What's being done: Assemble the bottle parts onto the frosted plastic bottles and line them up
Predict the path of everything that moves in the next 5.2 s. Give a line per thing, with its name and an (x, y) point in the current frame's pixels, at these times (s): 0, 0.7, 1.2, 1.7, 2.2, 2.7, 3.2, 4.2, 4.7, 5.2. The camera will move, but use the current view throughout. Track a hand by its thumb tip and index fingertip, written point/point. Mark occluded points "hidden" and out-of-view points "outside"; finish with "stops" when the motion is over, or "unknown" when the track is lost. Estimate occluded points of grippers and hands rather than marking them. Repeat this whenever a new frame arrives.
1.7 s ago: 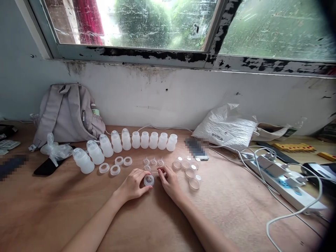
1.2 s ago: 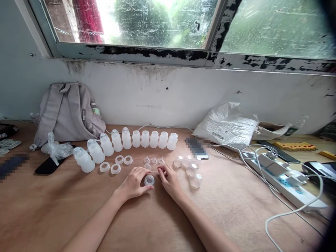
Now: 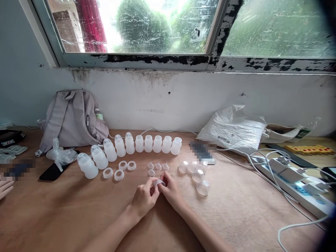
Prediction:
frosted plastic bottle: (139, 143) (139, 143) (139, 143) (140, 143) (144, 165) (149, 178) (148, 182) (148, 185) (151, 190) (156, 189)
white screw collar ring: (160, 183) (150, 181) (149, 180) (158, 172) (157, 173) (159, 173) (161, 176) (161, 182) (161, 178) (165, 181)
clear silicone nipple: (160, 184) (154, 182) (152, 182) (163, 174) (162, 175) (164, 173) (167, 175) (166, 181) (166, 175) (169, 177)
left hand: (157, 187)/(160, 182) (146, 176)/(154, 178) (151, 174)/(151, 183) (142, 145)/(141, 138) (144, 165)/(144, 162) (152, 184)/(144, 167) (150, 187)/(152, 174) (151, 192)/(154, 177) (155, 188)/(160, 184) (161, 196)/(164, 182)
right hand: (160, 184)/(163, 183) (157, 182)/(156, 191) (155, 184)/(157, 191) (165, 176)/(164, 181) (165, 176)/(163, 180) (167, 176)/(165, 178) (170, 174)/(168, 175) (168, 177)/(173, 187) (166, 182)/(160, 173) (165, 180)/(161, 175)

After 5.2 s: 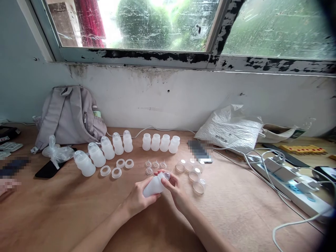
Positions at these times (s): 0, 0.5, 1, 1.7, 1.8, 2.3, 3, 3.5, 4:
frosted plastic bottle: (153, 187) (149, 179) (150, 181) (152, 182) (152, 182) (146, 174) (136, 142) stops
white screw collar ring: (162, 179) (156, 170) (158, 174) (160, 176) (160, 177) (151, 168) (137, 135) stops
white screw collar ring: (116, 173) (116, 173) (116, 173) (116, 173) (116, 173) (116, 173) hidden hidden (132, 174)
white screw collar ring: (105, 171) (105, 171) (105, 171) (105, 171) (105, 171) (105, 171) (101, 172) (102, 173) (115, 181)
clear silicone nipple: (166, 175) (160, 166) (162, 171) (165, 173) (165, 174) hidden hidden hidden hidden
clear plastic bottle cap: (180, 167) (181, 167) (173, 166) (166, 172) (166, 173) (156, 166) (136, 132) stops
left hand: (158, 194)/(161, 180) (154, 185)/(152, 173) (153, 188)/(153, 173) (154, 188)/(154, 173) (155, 188)/(154, 173) (145, 178)/(146, 167) (126, 166)/(124, 159) (128, 170)/(123, 160) (139, 175)/(138, 163)
right hand: (163, 178)/(159, 173) (177, 166)/(179, 157) (179, 165)/(178, 160) (165, 173)/(168, 173) (165, 172)/(169, 173) (155, 164)/(158, 160) (135, 135)/(135, 130) (145, 145)/(146, 138) (152, 182)/(147, 174)

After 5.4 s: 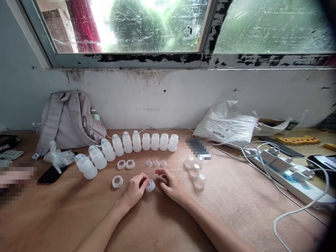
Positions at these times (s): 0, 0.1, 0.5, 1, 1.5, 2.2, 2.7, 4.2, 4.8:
frosted plastic bottle: (146, 142) (146, 142) (146, 142) (146, 142) (146, 142) (146, 142) (146, 142) (157, 179) (157, 182)
white screw collar ring: (150, 185) (150, 183) (152, 181) (154, 182) (153, 183) (146, 176) (136, 166) (146, 174) (146, 176)
clear silicone nipple: (150, 183) (150, 183) (151, 181) (154, 183) (152, 184) (145, 176) (136, 166) (140, 173) (141, 174)
left hand: (149, 180)/(149, 183) (148, 177)/(149, 182) (148, 176)/(150, 173) (153, 184)/(155, 178) (151, 188)/(154, 181) (144, 176)/(146, 173) (135, 169)/(137, 164) (143, 173)/(144, 171) (142, 173)/(143, 166)
right hand: (162, 183)/(155, 172) (158, 185)/(154, 173) (153, 179)/(153, 175) (155, 183)/(154, 179) (156, 183)/(157, 181) (153, 177)/(152, 174) (149, 142)/(146, 135) (159, 185)/(157, 171) (157, 189)/(157, 177)

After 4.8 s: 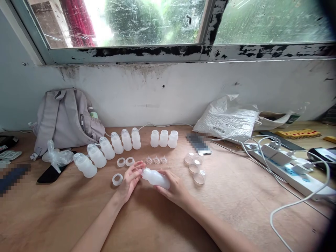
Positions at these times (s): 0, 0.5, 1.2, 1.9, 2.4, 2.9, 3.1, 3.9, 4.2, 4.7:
frosted plastic bottle: (158, 179) (161, 185) (161, 189) (160, 190) (150, 178) (148, 178) (147, 179) (148, 181) (146, 184) (146, 164)
white screw collar ring: (146, 174) (148, 174) (148, 178) (148, 178) (142, 165) (156, 167) (159, 172) (162, 177) (159, 181) (154, 157)
clear silicone nipple: (141, 172) (142, 171) (142, 175) (142, 174) (139, 158) (160, 164) (164, 170) (167, 177) (164, 181) hidden
clear plastic bottle cap: (199, 178) (199, 178) (199, 178) (199, 178) (199, 178) (197, 179) (187, 170) (168, 178) (164, 182) (157, 154)
left hand: (142, 171)/(143, 164) (147, 177)/(145, 166) (147, 178)/(150, 172) (147, 175)/(150, 172) (146, 173)/(152, 170) (148, 175)/(148, 169) (148, 176)/(148, 170) (150, 179)/(148, 176) (141, 175)/(143, 183) (136, 167)/(138, 164)
right hand: (158, 186)/(157, 174) (159, 184)/(156, 180) (159, 181)/(156, 189) (158, 181)/(156, 187) (166, 175)/(164, 180) (194, 175)/(198, 173) (190, 169)/(188, 160) (171, 178)/(167, 170) (166, 183)/(164, 175) (158, 154)/(156, 147)

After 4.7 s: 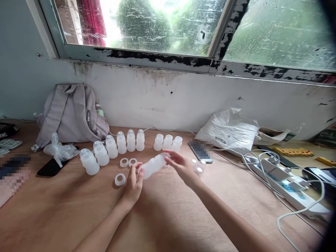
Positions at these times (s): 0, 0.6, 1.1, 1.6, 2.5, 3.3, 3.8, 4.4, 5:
frosted plastic bottle: (151, 167) (150, 142) stops
white screw collar ring: (160, 160) (152, 136) stops
white screw collar ring: (133, 162) (133, 162) (141, 174) (150, 179) (152, 185) (155, 183) (156, 181) (156, 180) (148, 171)
clear silicone nipple: (166, 165) (166, 165) (166, 165) (165, 167) (152, 183) (155, 183) (155, 182) (153, 179) (143, 170)
clear plastic bottle cap: (165, 157) (153, 133) stops
left hand: (142, 169)/(143, 165) (139, 171)/(136, 160) (143, 176)/(143, 175) (153, 182)/(151, 174) (158, 192)/(156, 180) (152, 175)/(154, 175) (156, 187)/(159, 178) (154, 175)/(153, 171) (144, 168)/(142, 163)
right hand: (166, 157)/(163, 150) (154, 135)/(150, 131) (159, 140)/(156, 134) (165, 170)/(164, 167) (161, 179)/(157, 175) (158, 181)/(159, 181) (159, 180)/(161, 180) (156, 177)/(160, 177) (163, 150)/(161, 139)

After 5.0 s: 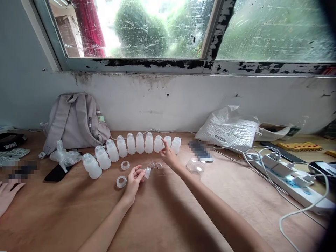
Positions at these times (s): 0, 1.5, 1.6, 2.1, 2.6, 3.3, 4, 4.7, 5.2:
frosted plastic bottle: (158, 144) (161, 181) (161, 181) (162, 181) (165, 185) (163, 189) (155, 193) (150, 183) (153, 185)
white screw collar ring: (148, 172) (152, 176) (152, 176) (151, 176) (154, 175) (152, 177) (147, 185) (152, 169) (161, 176)
clear silicone nipple: (143, 172) (148, 174) (148, 174) (146, 174) (149, 171) (147, 173) (140, 178) (153, 163) (166, 172)
clear plastic bottle cap: (197, 172) (197, 172) (197, 172) (197, 172) (197, 172) (197, 172) (197, 172) (196, 170) (174, 168)
left hand: (144, 170)/(142, 165) (149, 173)/(150, 172) (149, 174)/(150, 173) (147, 175)/(147, 164) (152, 176)/(148, 165) (152, 176)/(154, 173) (151, 178)/(154, 180) (157, 179)/(150, 172) (159, 184)/(156, 176)
right hand: (162, 151)/(160, 141) (164, 187)/(158, 172) (164, 187)/(160, 173) (163, 187)/(160, 174) (164, 181)/(161, 177) (162, 183)/(159, 178) (154, 198)/(156, 188) (194, 163)/(195, 162) (180, 166)/(177, 163)

